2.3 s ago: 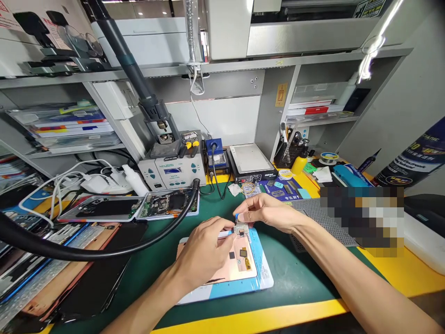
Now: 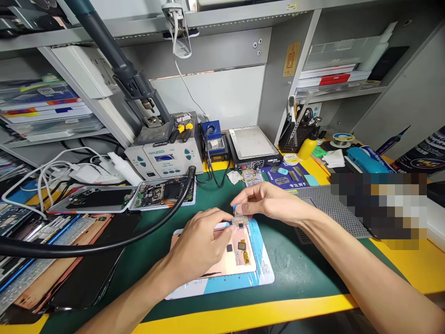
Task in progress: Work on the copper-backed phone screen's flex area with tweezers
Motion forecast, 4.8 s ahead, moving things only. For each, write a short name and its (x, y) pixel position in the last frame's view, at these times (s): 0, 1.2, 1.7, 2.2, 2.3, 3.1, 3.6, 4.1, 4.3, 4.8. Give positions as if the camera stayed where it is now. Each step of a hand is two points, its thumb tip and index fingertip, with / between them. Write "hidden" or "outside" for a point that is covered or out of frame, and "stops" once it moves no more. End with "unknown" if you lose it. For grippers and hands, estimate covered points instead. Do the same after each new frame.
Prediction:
right hand: (237, 215)/(234, 215) (248, 205)/(244, 205) (255, 217)/(249, 210) (257, 219)/(249, 213) (253, 219)/(248, 215) (250, 220)/(253, 216) (253, 221)/(259, 221) (254, 226)/(260, 222) (257, 230)/(261, 221) (259, 230)/(262, 220)

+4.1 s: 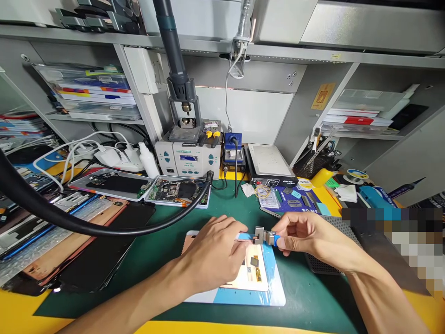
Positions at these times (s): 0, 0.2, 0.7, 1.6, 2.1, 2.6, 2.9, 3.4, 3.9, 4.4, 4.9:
left hand: (244, 241)/(247, 237) (244, 240)/(247, 243) (244, 241)/(248, 242) (248, 236)/(251, 245) (248, 236)/(251, 246) (250, 234)/(253, 243) (247, 235)/(252, 243) (249, 234)/(251, 243) (248, 231)/(252, 239) (240, 232)/(250, 236) (239, 229)/(246, 230)
right hand: (273, 243)/(276, 240) (275, 247)/(278, 240) (277, 248)/(278, 239) (273, 241)/(271, 241) (278, 248)/(273, 242) (275, 247)/(270, 242) (277, 249)/(274, 246) (275, 247)/(267, 240) (268, 238)/(265, 240) (266, 229)/(269, 240) (264, 228)/(268, 239)

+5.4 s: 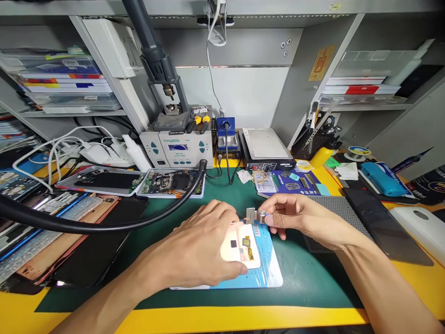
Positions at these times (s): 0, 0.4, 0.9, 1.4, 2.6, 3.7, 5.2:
copper-backed phone screen with flex cable: (217, 249) (219, 254) (215, 260) stops
left hand: (242, 266)/(234, 242) (243, 241)/(240, 237) (236, 224)/(242, 233) (240, 223)/(243, 232) (238, 223)/(242, 230) (236, 225)/(243, 230) (237, 220)/(242, 227)
right hand: (263, 223)/(262, 219) (262, 224)/(260, 224) (262, 226)/(262, 229) (263, 226)/(261, 228) (259, 222)/(264, 227) (257, 220)/(250, 216) (258, 214)/(256, 219)

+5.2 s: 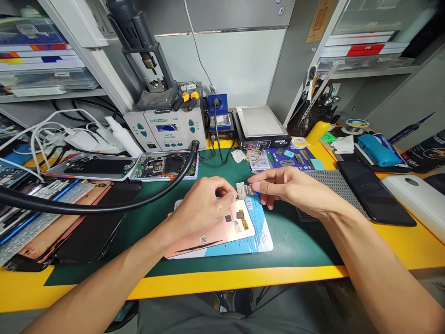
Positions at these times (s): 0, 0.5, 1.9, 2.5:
left hand: (229, 196)/(235, 202) (228, 196)/(234, 195) (214, 244)/(230, 218) (212, 194)/(207, 213)
right hand: (249, 187)/(248, 193) (248, 186)/(252, 194) (251, 182)/(251, 184) (315, 149)/(315, 145)

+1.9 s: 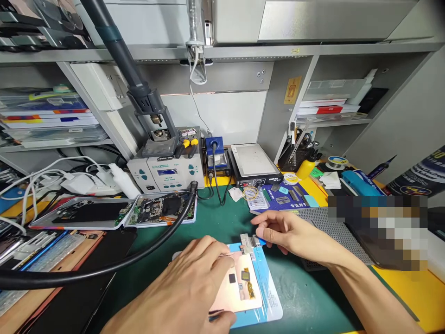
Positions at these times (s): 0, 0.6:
copper-backed phone screen with flex cable: (212, 283) (211, 309)
left hand: (217, 310)/(233, 274) (215, 256)/(209, 276)
right hand: (252, 231)/(251, 229) (306, 192)/(306, 186)

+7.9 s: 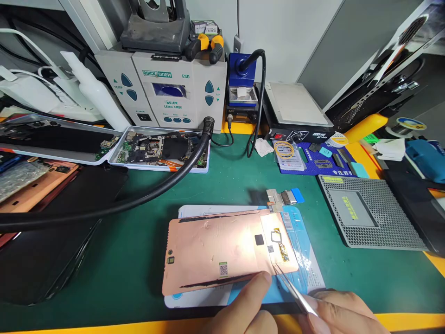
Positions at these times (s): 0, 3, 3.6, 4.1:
metal tweezers: hidden hidden (296, 292) outside

